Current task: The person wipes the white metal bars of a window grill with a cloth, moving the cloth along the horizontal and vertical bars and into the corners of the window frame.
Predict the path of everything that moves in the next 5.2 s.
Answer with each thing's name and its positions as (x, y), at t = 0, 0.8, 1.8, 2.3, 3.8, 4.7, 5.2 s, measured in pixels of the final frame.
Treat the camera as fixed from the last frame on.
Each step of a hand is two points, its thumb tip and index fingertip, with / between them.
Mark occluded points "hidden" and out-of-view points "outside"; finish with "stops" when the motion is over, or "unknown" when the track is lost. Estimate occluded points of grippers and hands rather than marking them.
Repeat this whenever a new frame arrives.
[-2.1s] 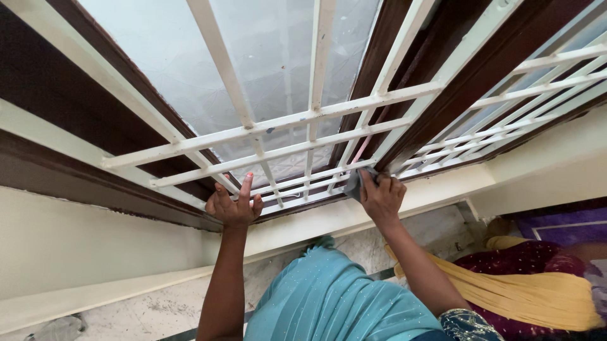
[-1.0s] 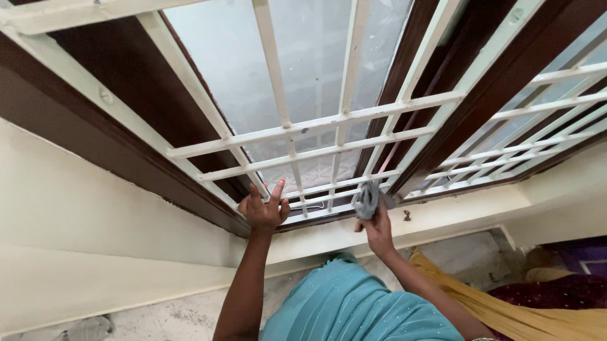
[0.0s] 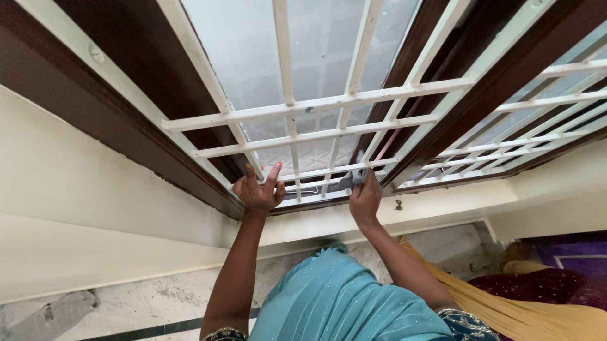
grey cloth: (354, 176) (339, 191) (291, 197) (295, 187) (262, 230) (256, 185) (243, 198)
left hand: (280, 180)/(277, 164) (277, 182)/(274, 163) (274, 188)/(265, 176) (270, 198)/(260, 191) (241, 208)/(244, 210) (268, 181)/(256, 170) (272, 188)/(262, 180)
right hand: (355, 181)/(362, 167) (327, 204)/(329, 184) (295, 186)/(294, 170) (305, 187)/(303, 176) (325, 181)/(329, 178) stops

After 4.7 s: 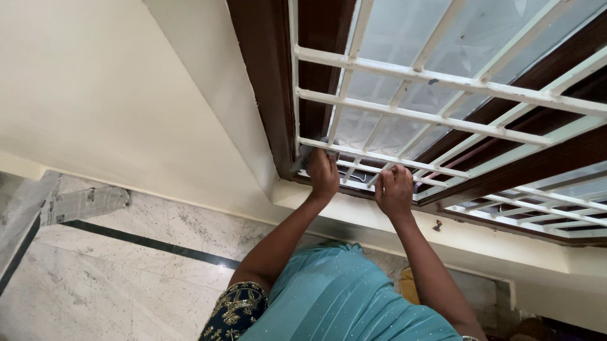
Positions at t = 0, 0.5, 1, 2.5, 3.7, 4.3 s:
grey cloth: (318, 152) (298, 160) (297, 153) (306, 149) (326, 179) (312, 180)
left hand: (330, 152)/(323, 138) (328, 161)/(322, 150) (312, 163)/(305, 150) (301, 148)/(293, 141) (311, 172)/(314, 160) (305, 177)/(293, 152)
right hand: (378, 177)/(382, 172) (378, 177)/(384, 173) (378, 182)/(382, 173) (379, 181)/(382, 173) (380, 179)/(383, 171) (364, 191)/(376, 180)

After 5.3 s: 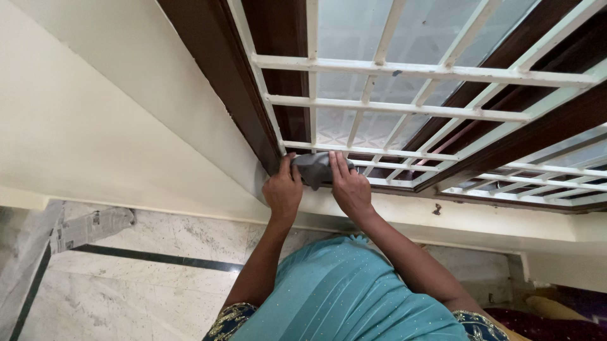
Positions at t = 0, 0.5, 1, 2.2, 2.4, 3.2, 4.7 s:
grey cloth: (315, 169) (310, 169) (320, 156) (341, 166) (346, 168) (406, 185) (388, 187)
left hand: (295, 165)/(293, 154) (313, 183)/(309, 160) (316, 162)/(308, 143) (339, 178)/(338, 154) (343, 182)/(340, 157) (336, 164)/(328, 152) (335, 161)/(331, 150)
right hand: (341, 177)/(333, 151) (335, 189)/(330, 163) (337, 167)/(333, 145) (346, 191)/(350, 160) (361, 189)/(360, 159) (421, 192)/(416, 174) (414, 166)/(421, 145)

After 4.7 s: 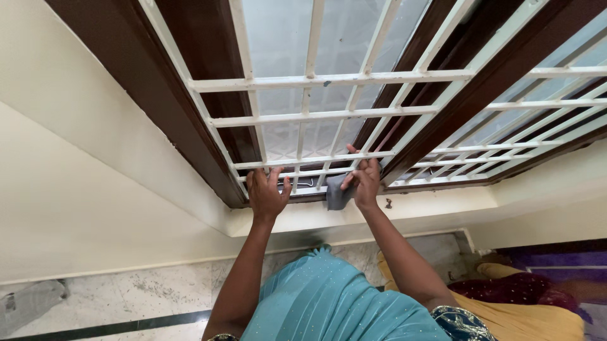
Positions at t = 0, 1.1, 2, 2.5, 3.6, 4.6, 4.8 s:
grey cloth: (340, 190) (362, 181) (343, 189) (332, 176) (335, 187) (330, 182) (322, 167)
left hand: (286, 177)/(280, 167) (285, 179)/(279, 168) (285, 181)/(277, 171) (285, 182)/(277, 172) (289, 187)/(282, 176) (295, 176)/(279, 166) (298, 178)/(283, 167)
right hand: (358, 166)/(361, 146) (380, 170)/(380, 160) (335, 193)/(359, 174) (326, 173)/(323, 165) (325, 178)/(331, 163) (317, 185)/(321, 174) (316, 174)/(329, 159)

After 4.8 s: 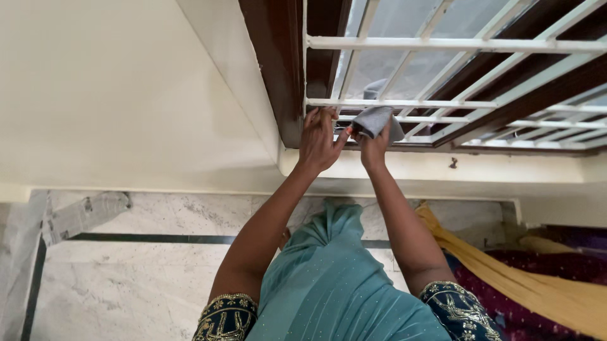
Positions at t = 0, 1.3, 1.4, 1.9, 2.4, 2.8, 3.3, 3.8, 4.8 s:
grey cloth: (375, 117) (340, 114) (344, 116) (337, 131) (334, 143) (340, 129) (473, 150) (398, 142) (447, 142)
left hand: (350, 128)/(335, 115) (285, 196)/(303, 199) (280, 196)/(296, 196) (345, 179)/(352, 145) (357, 87)/(363, 75) (353, 82)/(346, 98) (352, 84)/(346, 98) stops
right hand: (367, 125)/(384, 109) (336, 112)/(336, 89) (343, 127)/(344, 97) (334, 130)/(333, 106) (337, 141)/(329, 130) (344, 142)/(342, 139) (487, 153)/(498, 146) (410, 136)/(410, 122) (448, 152)/(443, 140)

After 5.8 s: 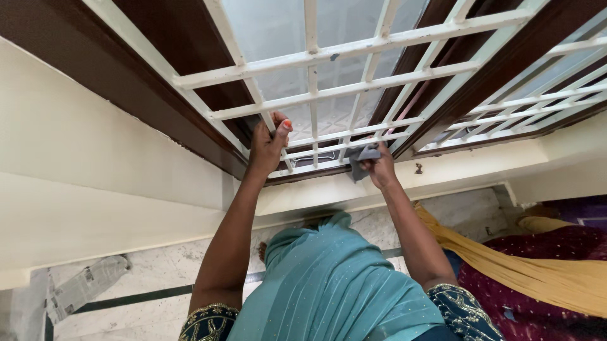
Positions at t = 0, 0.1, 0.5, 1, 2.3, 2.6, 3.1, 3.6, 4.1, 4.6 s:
grey cloth: (361, 160) (362, 160) (373, 158) (330, 163) (343, 160) (353, 164) (312, 160) (337, 170) (309, 167) (323, 172)
right hand: (380, 140)/(367, 143) (383, 140)/(370, 141) (366, 167)/(378, 148) (344, 152)/(345, 138) (346, 161)/(350, 147) (349, 177)/(351, 161) (319, 159)/(318, 142) (341, 179)/(335, 165) (316, 156)/(318, 140) (319, 181)/(317, 166)

